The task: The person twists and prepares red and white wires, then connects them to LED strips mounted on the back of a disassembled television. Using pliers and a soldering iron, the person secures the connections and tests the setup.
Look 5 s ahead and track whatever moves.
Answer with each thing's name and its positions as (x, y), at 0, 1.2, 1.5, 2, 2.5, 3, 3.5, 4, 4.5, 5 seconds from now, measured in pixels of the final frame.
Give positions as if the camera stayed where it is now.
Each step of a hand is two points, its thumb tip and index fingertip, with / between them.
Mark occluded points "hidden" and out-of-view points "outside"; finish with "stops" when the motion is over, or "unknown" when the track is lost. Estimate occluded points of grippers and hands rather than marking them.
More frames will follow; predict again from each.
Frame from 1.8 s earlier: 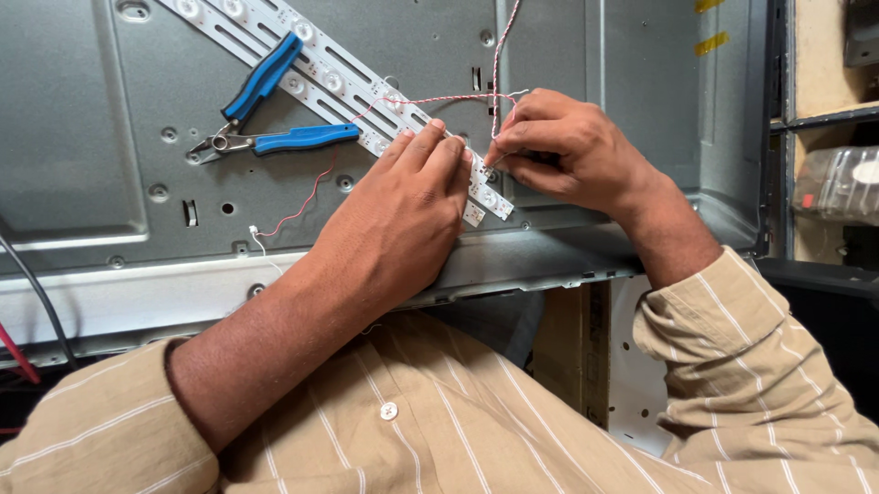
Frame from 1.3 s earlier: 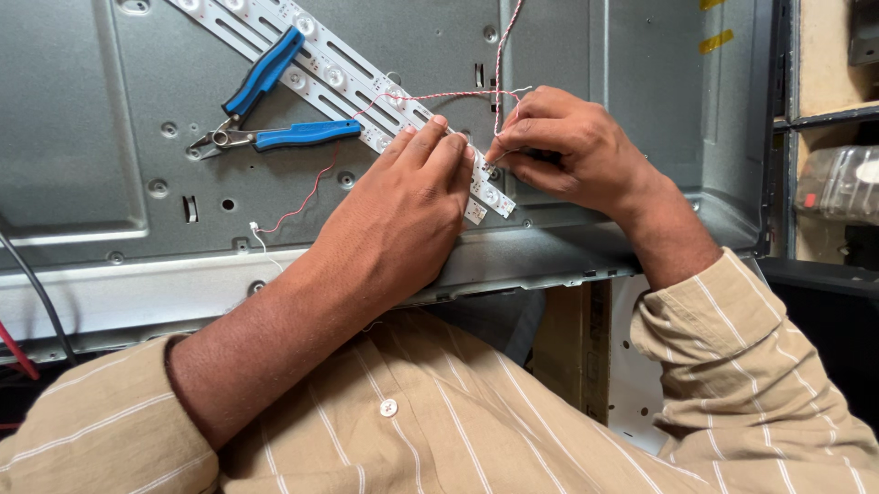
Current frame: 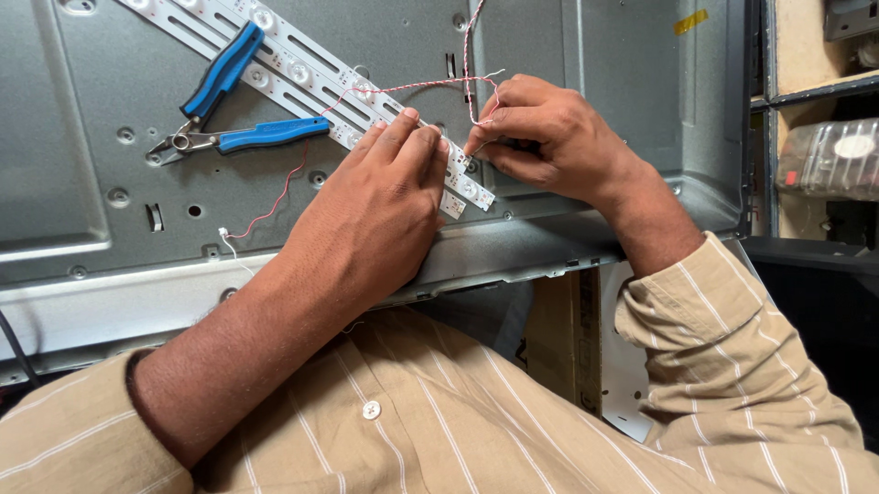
left hand: (424, 198)/(433, 137) (425, 196)/(433, 137) (426, 196)/(434, 138) (425, 194)/(433, 136) (422, 193)/(431, 135) (425, 194)/(432, 138) (422, 196)/(430, 138) (421, 197)/(433, 136) (421, 196)/(432, 138) (436, 224)/(432, 140)

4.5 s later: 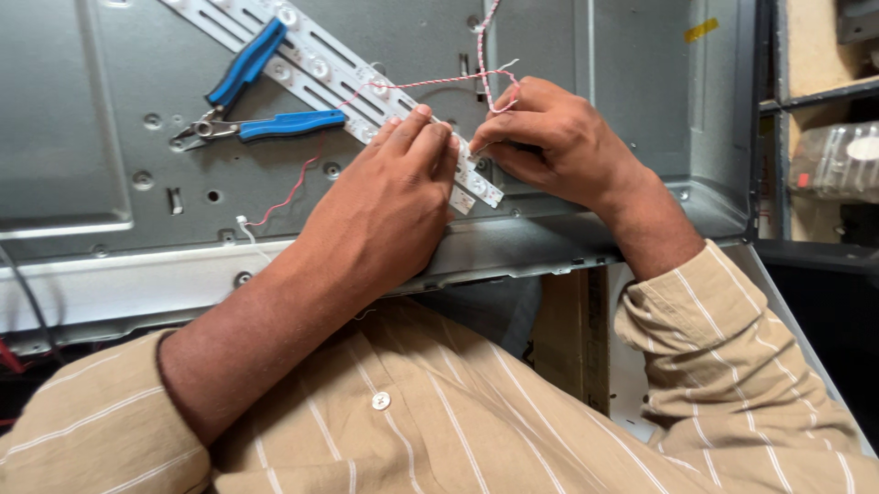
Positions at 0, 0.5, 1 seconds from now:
thin metal tweezers: (500, 143) (497, 143) (555, 107)
left hand: (433, 189)/(446, 133) (446, 218)/(445, 136) (433, 213)/(445, 136)
right hand: (486, 154)/(479, 140) (481, 152)/(477, 138) (549, 112)/(541, 97)

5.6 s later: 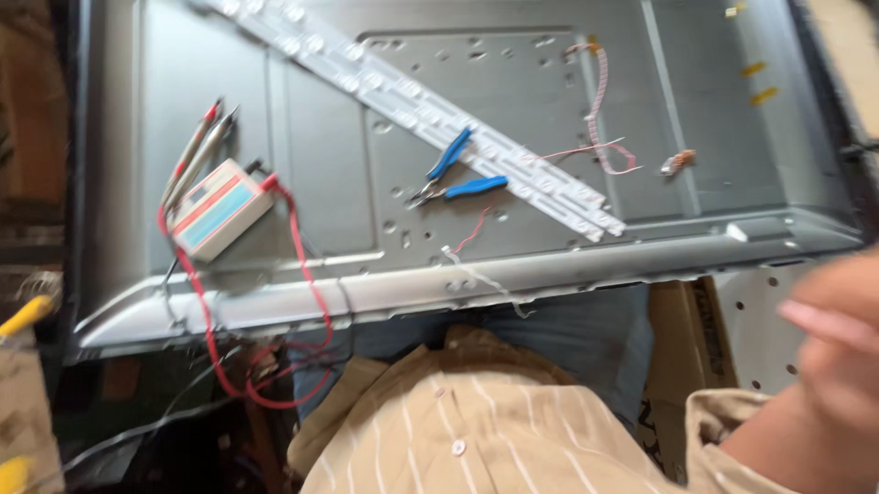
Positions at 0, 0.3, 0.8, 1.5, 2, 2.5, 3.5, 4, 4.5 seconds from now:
red and white twisted wire: (596, 144) (596, 144) (596, 144) (596, 144) (609, 126) (574, 150) (536, 202) (541, 198) (528, 200)
round metal flux tin: hidden (377, 239) (387, 208) stops
left hand: (157, 397)/(139, 378) (361, 248)/(341, 261) (350, 177)/(333, 189) (486, 176)/(487, 167) (551, 150)/(546, 152) (523, 201)/(520, 218) (473, 258)/(468, 260) (451, 240)/(453, 226) (446, 233)/(451, 220)
right hand: (759, 274)/(778, 266) (668, 246)/(679, 235) (634, 239)/(641, 232) (615, 225)/(622, 216) (651, 173)/(669, 151) (607, 168)/(612, 151) (555, 193)/(559, 170) (557, 189)/(567, 182) (549, 205)/(543, 180)

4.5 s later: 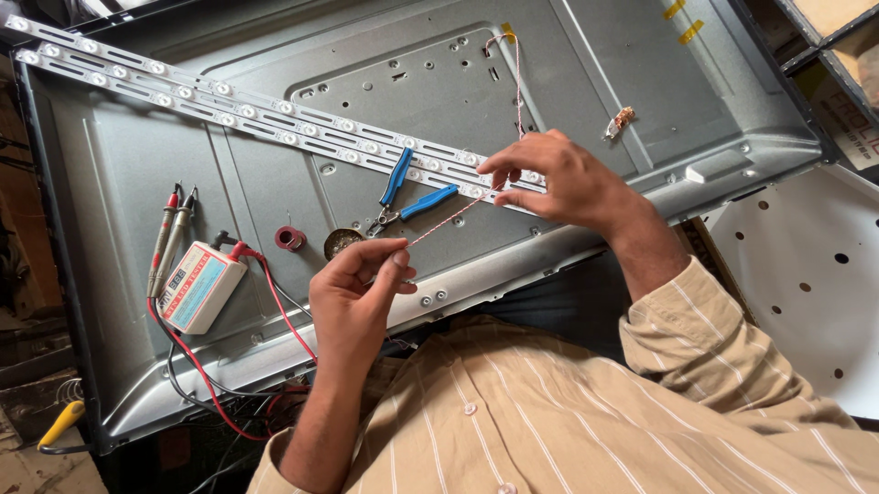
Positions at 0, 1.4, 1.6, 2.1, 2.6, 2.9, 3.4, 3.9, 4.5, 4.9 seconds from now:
red and white twisted wire: (474, 203) (479, 182) (487, 199) (453, 242) (450, 250) (446, 248) (448, 243) (438, 217) (443, 194) (434, 192)
left hand: (402, 257)/(404, 243) (429, 280)/(411, 268) (424, 256)/(429, 234) (419, 259)/(436, 243) (434, 274)/(433, 282) (419, 270)/(416, 263) (422, 274)/(423, 261) (416, 224)/(426, 230) (413, 210)/(424, 210) (400, 201)/(401, 191)
right hand: (496, 202)/(484, 180) (511, 151)/(512, 154) (507, 166)/(502, 159) (462, 261)/(444, 230) (454, 242)/(460, 236) (452, 240)/(464, 236) (455, 239)/(464, 236) (443, 203)/(457, 196) (454, 206)/(452, 186) (450, 190)/(460, 180)

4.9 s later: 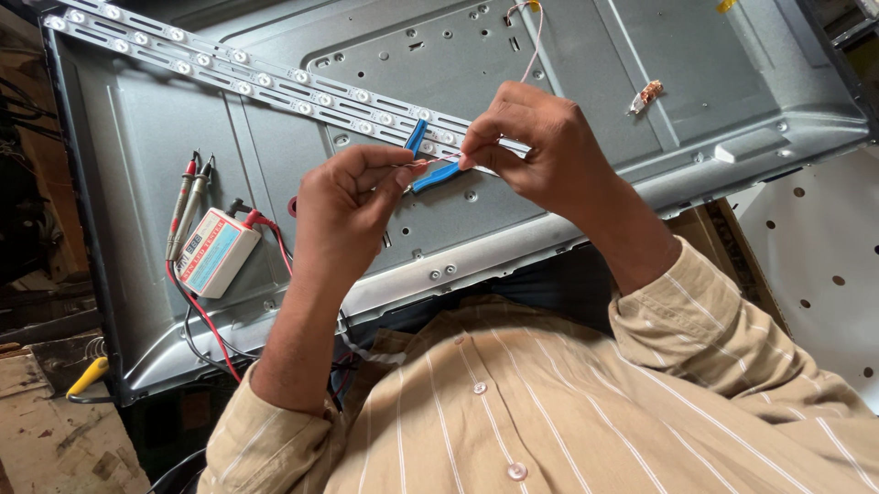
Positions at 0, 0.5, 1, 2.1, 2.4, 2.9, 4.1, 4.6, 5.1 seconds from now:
left hand: (408, 169)/(410, 159) (411, 188)/(409, 180) (426, 208)/(412, 193) (420, 163)/(420, 162) (401, 151)/(398, 163) (394, 162)/(394, 171) (366, 183)/(369, 196) (421, 156)/(371, 113) (439, 157)/(433, 155)
right hand: (460, 159)/(470, 148) (463, 146)/(477, 150) (459, 157)/(479, 150) (444, 173)/(449, 160) (452, 159)/(453, 137) (453, 133)/(465, 147) (475, 131)/(464, 137) (462, 143)/(458, 139) (462, 145)/(452, 135)

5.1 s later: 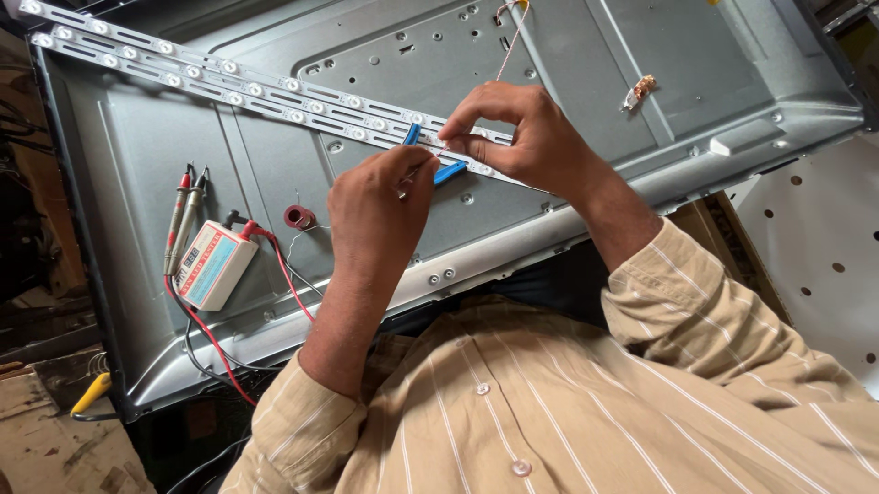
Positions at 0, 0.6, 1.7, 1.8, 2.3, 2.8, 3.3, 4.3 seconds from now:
red and white twisted wire: (439, 148) (447, 145) (461, 156) (461, 154) (455, 153) (458, 155) (447, 159) (449, 184)
left hand: (436, 161)/(429, 159) (438, 156)/(438, 151) (451, 159)/(451, 149) (452, 159)/(453, 152) (448, 160)/(448, 156) (446, 176)/(439, 172) (438, 170)/(429, 167) (438, 195)/(442, 183)
right hand: (457, 148)/(448, 138) (450, 147)/(451, 122) (465, 159)/(445, 132) (462, 159)/(441, 125) (459, 159)/(454, 143) (461, 158)/(463, 145) (459, 164)/(439, 125) (447, 173)/(454, 166)

